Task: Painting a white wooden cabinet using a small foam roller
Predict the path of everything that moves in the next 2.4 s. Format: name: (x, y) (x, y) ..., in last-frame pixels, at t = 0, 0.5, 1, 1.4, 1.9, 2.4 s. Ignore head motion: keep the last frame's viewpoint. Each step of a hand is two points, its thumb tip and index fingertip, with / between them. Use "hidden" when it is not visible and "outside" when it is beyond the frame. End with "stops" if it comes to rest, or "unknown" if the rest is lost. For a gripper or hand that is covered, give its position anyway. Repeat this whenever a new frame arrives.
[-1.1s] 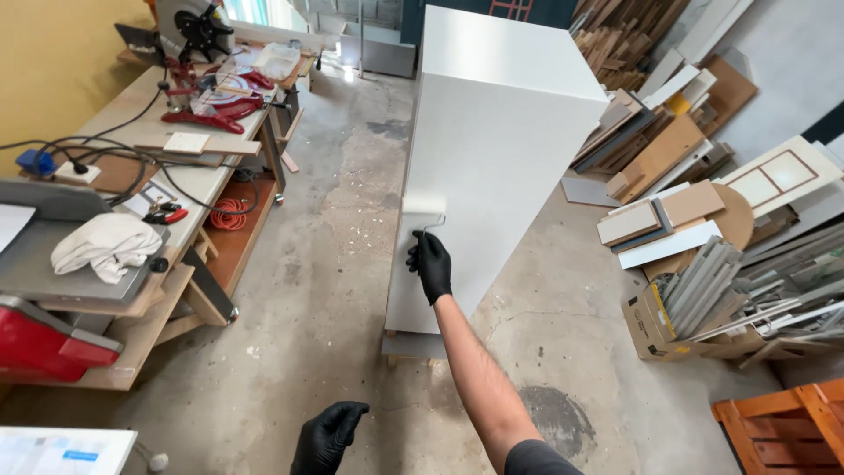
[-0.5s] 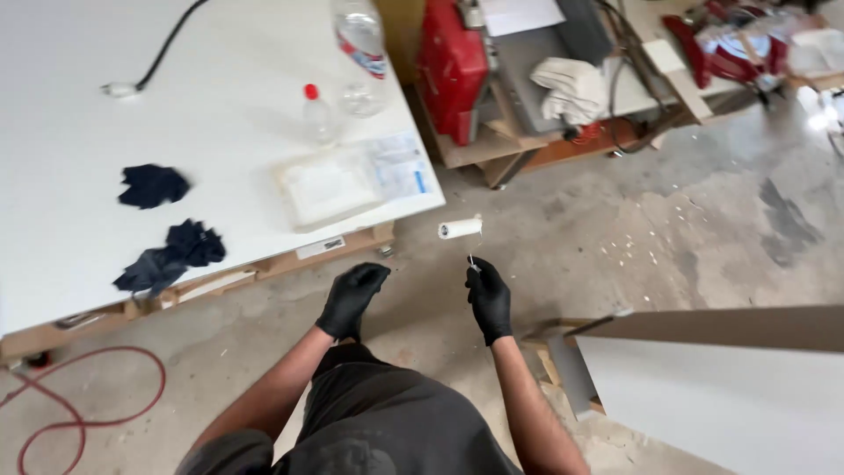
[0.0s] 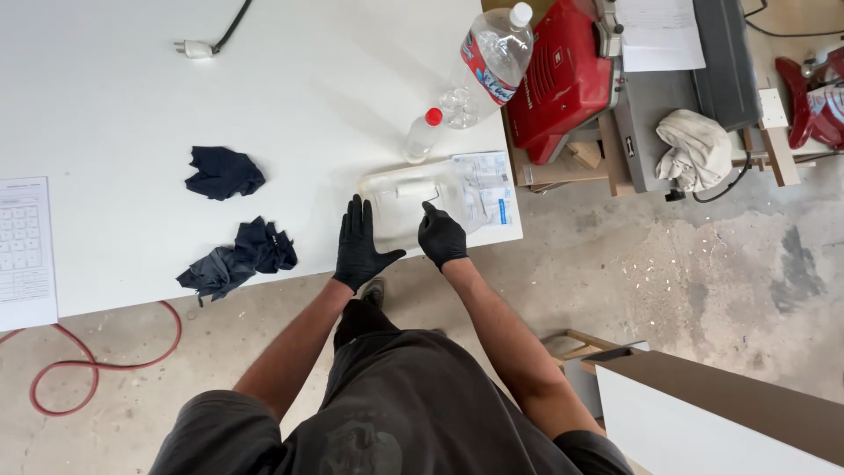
small white foam paint roller: (418, 191) (416, 206) (411, 204) (414, 212) (417, 227) (409, 189)
right hand: (426, 217)/(423, 205) (425, 228)/(421, 218) (421, 236)/(418, 224) (425, 238)/(421, 226) (426, 242)/(424, 232) (422, 222)/(418, 210)

